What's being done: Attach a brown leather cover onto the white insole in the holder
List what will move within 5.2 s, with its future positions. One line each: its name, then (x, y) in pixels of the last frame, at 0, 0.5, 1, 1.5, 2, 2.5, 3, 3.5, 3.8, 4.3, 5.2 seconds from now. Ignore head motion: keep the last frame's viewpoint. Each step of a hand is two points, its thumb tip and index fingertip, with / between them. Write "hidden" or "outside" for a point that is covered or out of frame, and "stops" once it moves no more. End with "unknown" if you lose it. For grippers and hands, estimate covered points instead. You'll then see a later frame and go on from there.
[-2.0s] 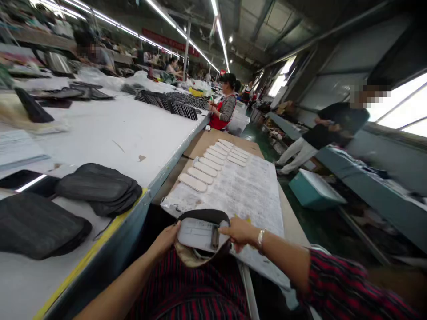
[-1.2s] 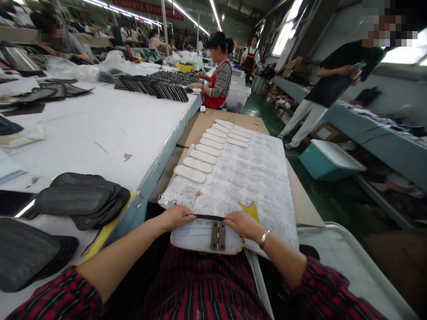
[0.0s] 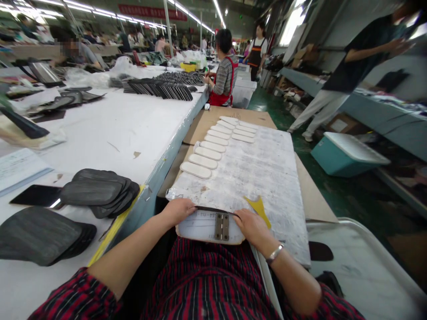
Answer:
left hand: (195, 210)/(193, 213) (197, 211)/(190, 218) (180, 224)/(172, 235) (176, 226)/(174, 231) (175, 225)/(173, 230) (176, 221)/(172, 231) (178, 223)/(174, 231) (180, 219)/(174, 231) (182, 218)/(174, 230) (198, 211)/(198, 216) (199, 211)/(203, 213)
right hand: (236, 217)/(235, 217) (236, 223)/(232, 221) (244, 232)/(248, 240) (246, 231)/(249, 241) (245, 231)/(247, 244) (247, 228)/(247, 243) (251, 237)/(250, 238) (244, 227)/(248, 240) (244, 228)/(249, 240) (226, 214)/(226, 220) (220, 213)/(224, 222)

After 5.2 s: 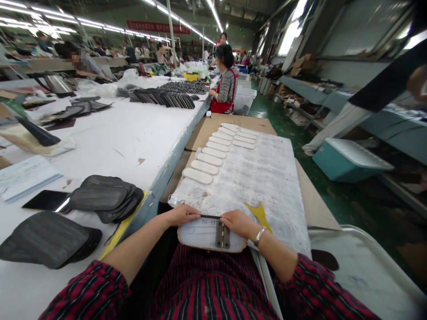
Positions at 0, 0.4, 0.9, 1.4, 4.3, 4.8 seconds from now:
white oval insole: (197, 176) (197, 176) (197, 176) (197, 176) (191, 182) (216, 223)
left hand: (201, 217)/(204, 219) (186, 246)/(186, 238) (195, 217)/(196, 213) (192, 223)/(190, 220) (175, 183)/(173, 184) (184, 204)/(190, 201)
right hand: (222, 219)/(225, 228) (227, 254)/(226, 249) (224, 222)/(224, 216) (224, 219)/(227, 222) (244, 210)/(241, 191) (232, 252)/(236, 209)

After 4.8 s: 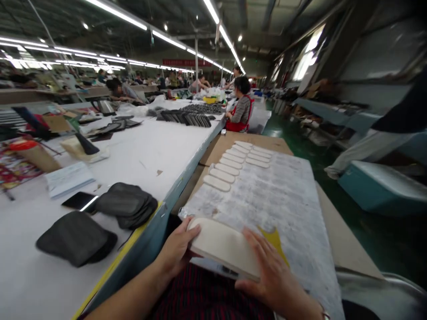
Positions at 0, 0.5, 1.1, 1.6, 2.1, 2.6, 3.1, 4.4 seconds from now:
white oval insole: (225, 246) (222, 260) (220, 260) (294, 232) (293, 243) (267, 255) (221, 259) (221, 261)
left hand: (195, 221)/(200, 219) (178, 244)/(189, 243) (198, 251)/(196, 242) (192, 250)/(189, 244) (193, 253)/(190, 244) (189, 245)/(184, 260) (199, 252)/(196, 241) (198, 255)/(191, 240)
right hand: (241, 284)/(247, 233) (237, 280)/(238, 249) (233, 280)/(234, 248) (321, 244)/(290, 237) (325, 256)/(287, 245) (287, 272)/(274, 248) (235, 280)/(236, 247) (233, 281)/(233, 248)

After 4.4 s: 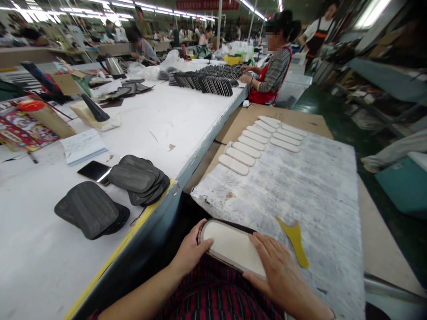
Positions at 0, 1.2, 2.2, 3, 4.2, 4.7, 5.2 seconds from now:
white oval insole: (236, 249) (230, 243) stops
left hand: (211, 238)/(205, 220) (246, 299)/(261, 259) (250, 298)/(261, 261) (247, 298)/(259, 262) (233, 261)/(258, 257) (232, 262)/(257, 260) (240, 268)/(260, 262)
right hand: (248, 271)/(251, 239) (331, 254)/(303, 230) (275, 256)/(273, 269) (280, 262)/(274, 266) (274, 270)/(276, 273) (273, 269)/(274, 272) (279, 265)/(276, 272)

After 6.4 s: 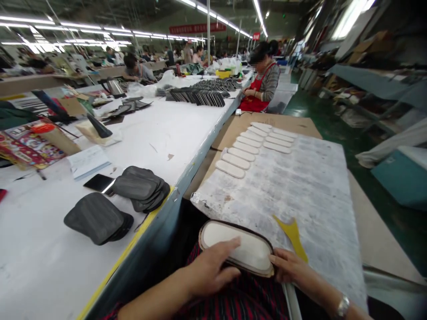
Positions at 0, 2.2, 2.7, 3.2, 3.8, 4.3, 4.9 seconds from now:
hinged oval holder with brown leather cover: (237, 249) (225, 228) (229, 236) (233, 246) (235, 253) stops
white oval insole: (237, 247) (225, 229) (229, 236) (233, 245) (238, 255) (234, 253) (235, 252)
left hand: (233, 268)/(236, 241) (211, 231)/(218, 218) unknown

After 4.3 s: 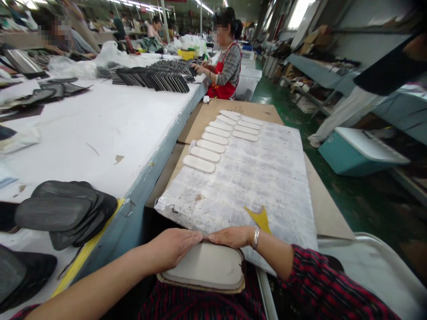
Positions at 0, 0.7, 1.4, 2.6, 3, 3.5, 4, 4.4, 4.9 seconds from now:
hinged oval holder with brown leather cover: (203, 267) (204, 268) (202, 255) (201, 255) (205, 257) (204, 254) stops
white oval insole: (204, 266) (204, 266) (203, 255) (201, 254) (205, 257) (204, 253) (205, 251) (204, 254) (204, 250)
left hand: (192, 249)/(204, 240) (177, 244)/(187, 238) (217, 262)/(219, 238) (215, 287)/(222, 275) (195, 267)/(194, 232) (188, 284)/(190, 272) (186, 271)/(190, 272) (178, 270)/(172, 248) (176, 264)/(172, 232)
right hand: (210, 241)/(202, 243) (183, 236)/(180, 240) (239, 228)/(230, 233) (233, 279)/(235, 288) (237, 271)/(233, 265) (208, 284)/(209, 286) (210, 270)/(211, 276) (213, 268)/(214, 253) (186, 265)/(195, 263)

